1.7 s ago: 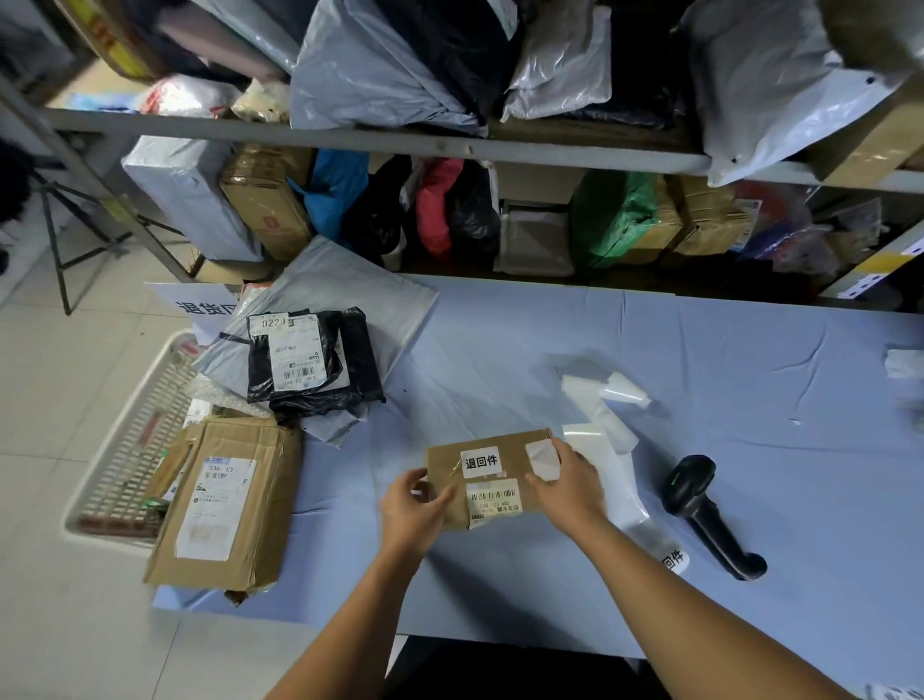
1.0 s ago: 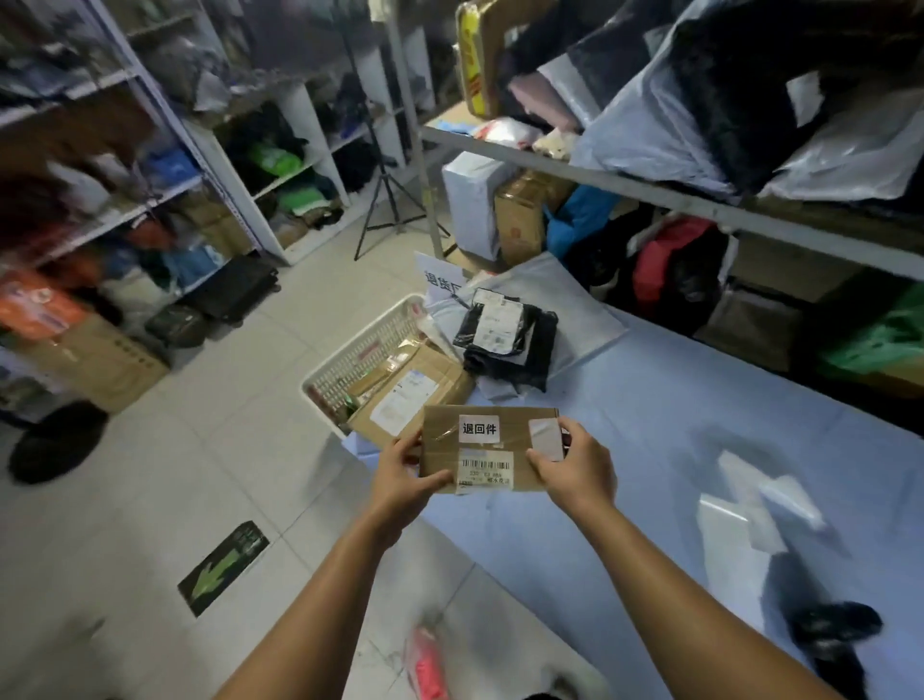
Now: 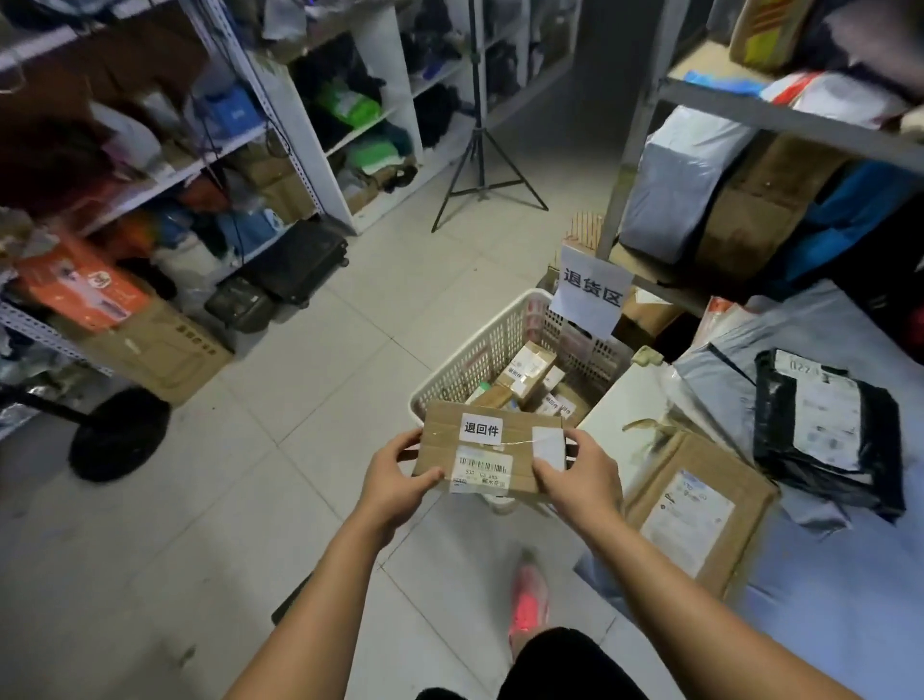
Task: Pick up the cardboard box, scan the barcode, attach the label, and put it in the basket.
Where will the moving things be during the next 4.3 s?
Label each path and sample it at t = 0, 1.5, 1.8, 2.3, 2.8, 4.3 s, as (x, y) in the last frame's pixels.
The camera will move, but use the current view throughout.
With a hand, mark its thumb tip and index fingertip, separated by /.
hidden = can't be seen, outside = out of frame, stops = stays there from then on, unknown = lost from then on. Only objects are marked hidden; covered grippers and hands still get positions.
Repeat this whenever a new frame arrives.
small cardboard box: (489, 450) (526, 377) (527, 361) (520, 368) stops
flat cardboard box with white shipping label: (693, 517) (693, 517) (693, 517) (693, 517) (693, 517) (882, 679)
left hand: (442, 474)/(430, 431) (495, 361)/(495, 343) (517, 358)/(524, 331) (530, 279)/(543, 251) (578, 377)/(611, 326) (808, 680)/(821, 673)
right hand: (536, 455)/(551, 430) (535, 378)/(553, 368) (536, 358)/(548, 338) (575, 322)/(597, 293) (697, 459)/(739, 423) outside

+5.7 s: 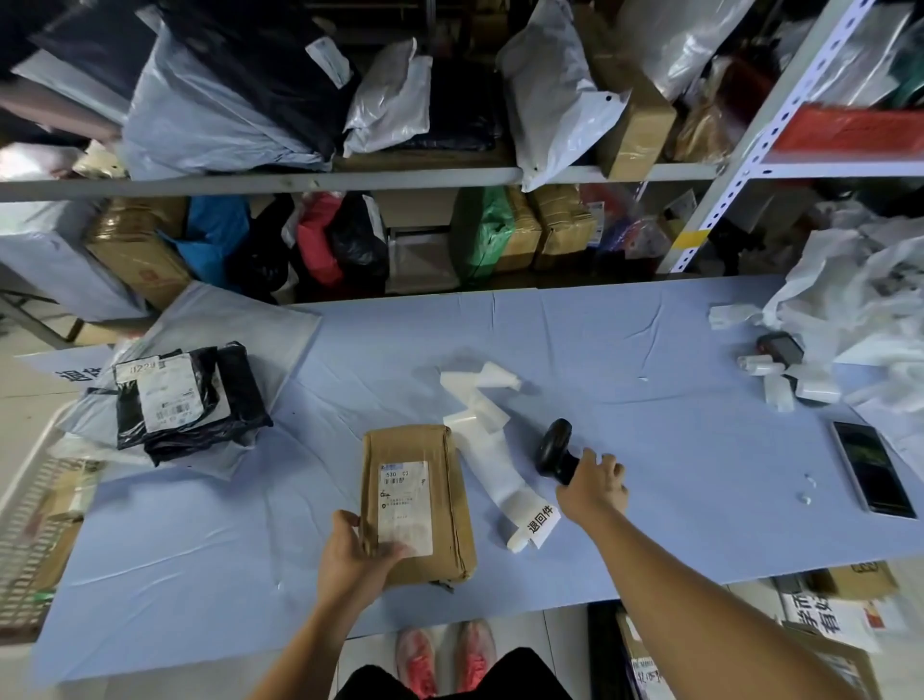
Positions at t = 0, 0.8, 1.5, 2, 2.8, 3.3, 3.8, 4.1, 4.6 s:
black handheld barcode scanner: (567, 460) (503, 464) (490, 501) (492, 512) (499, 502) (561, 458) (576, 472) stops
white strip of label stickers: (494, 455) (494, 455) (494, 455) (494, 455) (494, 455) (494, 455) (494, 455) (494, 455) (492, 436)
left hand: (405, 545)/(366, 531) (411, 531)/(351, 496) (405, 527)/(366, 495) (407, 529)/(363, 498) (407, 522)/(360, 495) (396, 530)/(367, 510) (403, 527)/(368, 508) (403, 528)/(365, 506) (394, 508)/(362, 486)
right hand: (563, 484)/(585, 457) (485, 459)/(494, 478) (469, 492)/(479, 520) (469, 499)/(483, 530) (478, 498)/(486, 520) (549, 477)/(563, 463) (567, 489)/(586, 471) (553, 498)/(559, 478) (532, 491)/(539, 469)

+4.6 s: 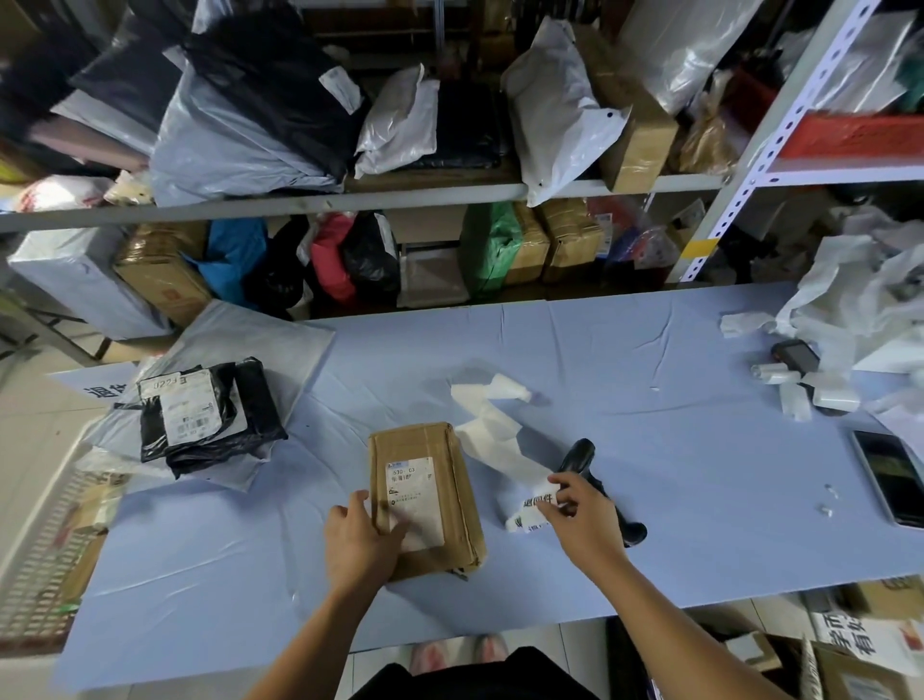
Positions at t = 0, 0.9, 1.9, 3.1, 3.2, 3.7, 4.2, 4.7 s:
white strip of label stickers: (501, 447) (480, 438) (496, 441) (486, 435) (485, 436) (486, 432) (505, 442) (518, 441)
white sticker with black characters: hidden hidden hidden (486, 464) (487, 463) (489, 464) (466, 434) (412, 457)
left hand: (404, 520)/(374, 498) (464, 480)/(464, 467) (450, 494)/(446, 466) (473, 448)/(465, 427) (476, 449)/(488, 425) (485, 450)/(487, 448) (457, 437)/(459, 433) (406, 458)/(406, 451)
right hand: (542, 503)/(548, 481) (499, 480)/(496, 458) (492, 450)/(519, 428) (500, 415)/(516, 397) (491, 425)/(516, 396) (488, 425)/(514, 398) (514, 432)/(533, 422) (423, 447)/(431, 429)

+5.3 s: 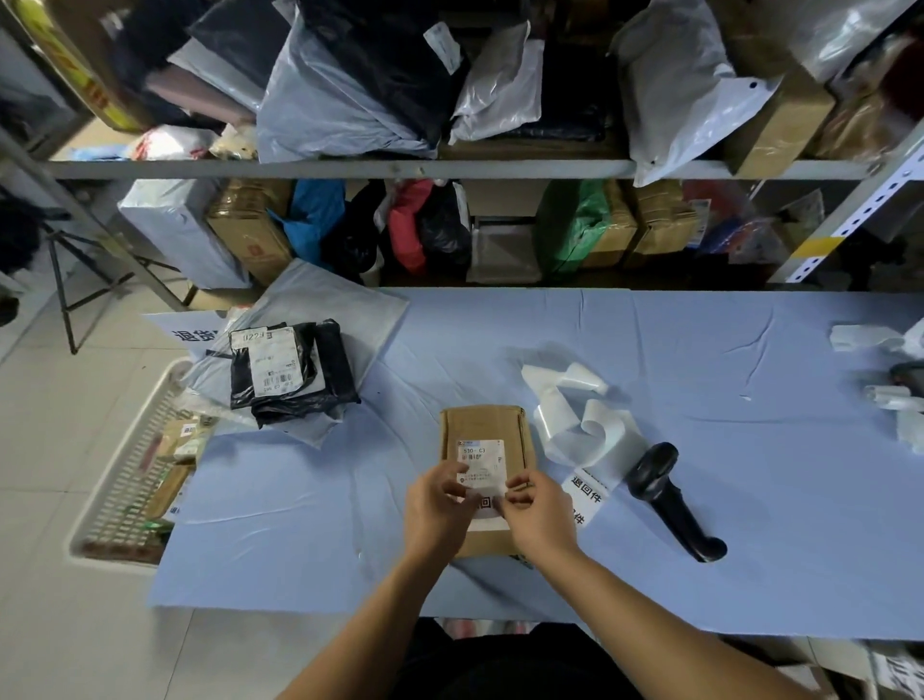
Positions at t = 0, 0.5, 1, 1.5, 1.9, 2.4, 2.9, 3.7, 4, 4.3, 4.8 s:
flat cardboard box with white shipping label: (488, 476) (488, 476) (488, 476) (487, 481) (477, 479) (412, 518) (257, 605) (19, 562) (74, 505) (155, 500) (205, 503)
white sticker with black characters: (485, 504) (481, 506) (480, 507) (481, 508) (470, 510) (405, 566) (233, 672) outside (50, 530) (140, 518) (191, 522)
left hand: (477, 496)/(467, 470) (468, 491)/(467, 489) (475, 504)/(473, 499) (451, 508)/(431, 487) (451, 524)/(426, 493) (385, 591)/(354, 550) outside/(170, 656) outside (16, 541)/(15, 517) (116, 527)/(118, 508) (172, 528)/(172, 509)
right hand: (493, 499)/(507, 491) (493, 510)/(487, 503) (488, 511)/(475, 500) (517, 505)/(532, 479) (500, 519)/(519, 484) (447, 575)/(470, 526) (272, 676)/(315, 601) (8, 607)/(63, 563) (67, 535)/(111, 508) (150, 522)/(185, 506) (198, 527)/(228, 513)

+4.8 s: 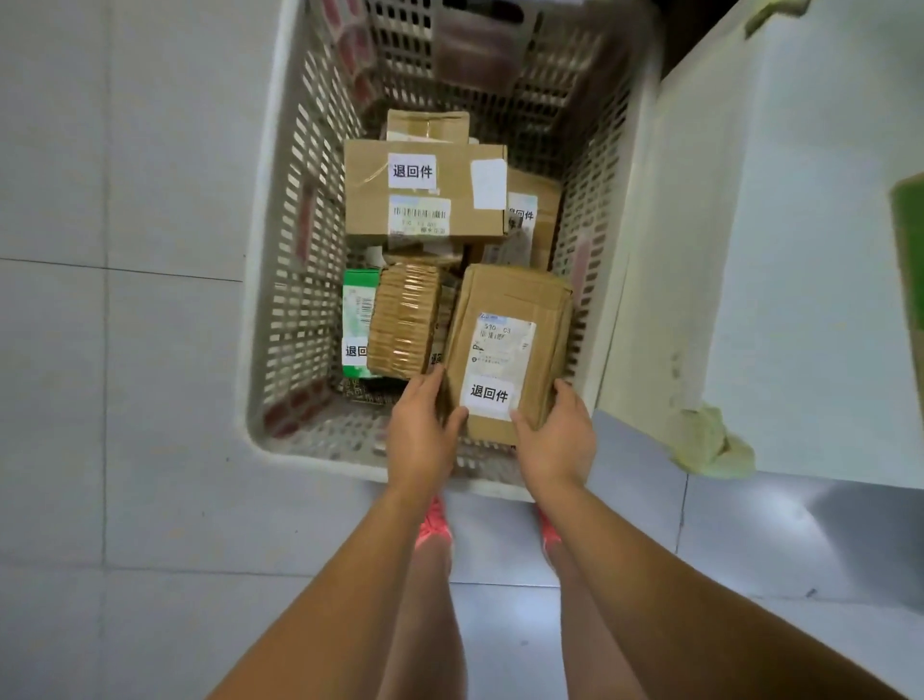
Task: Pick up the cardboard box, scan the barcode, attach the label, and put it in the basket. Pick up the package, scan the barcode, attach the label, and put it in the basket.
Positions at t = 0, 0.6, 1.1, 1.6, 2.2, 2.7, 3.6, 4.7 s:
flat cardboard box with white shipping label: (504, 355) (538, 393) stops
left hand: (465, 408)/(438, 364) (434, 419)/(437, 251) unknown
right hand: (517, 408)/(560, 379) (726, 487)/(747, 362) unknown

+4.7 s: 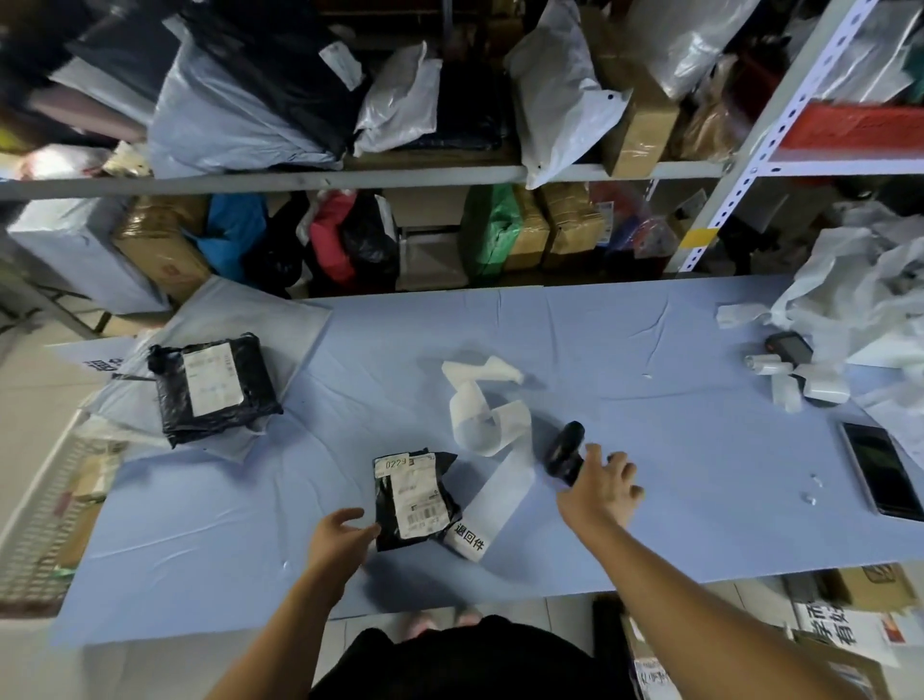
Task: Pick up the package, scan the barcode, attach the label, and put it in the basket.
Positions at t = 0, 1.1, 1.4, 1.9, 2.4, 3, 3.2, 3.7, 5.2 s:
black handheld barcode scanner: (573, 465) (487, 488) (487, 495) (497, 489) (573, 474) (572, 484) (573, 484) (578, 492) (578, 492)
small black plastic package: (413, 497) (417, 484) (419, 480) (420, 478) (411, 484) (404, 479) stops
left hand: (381, 526)/(365, 514) (389, 507)/(381, 497) (394, 499)/(385, 487) (393, 498)/(391, 486) (380, 492)/(383, 485) (474, 539)/(467, 500) (476, 538)/(474, 507) (469, 535)/(470, 506) (460, 480)/(463, 489)
right hand: (568, 488)/(589, 456) (470, 493)/(478, 512) (474, 500)/(482, 517) (482, 496)/(493, 514) (560, 496)/(586, 481) (560, 501)/(586, 480) (562, 506)/(590, 475) (486, 520)/(501, 511) (478, 473)/(476, 473)

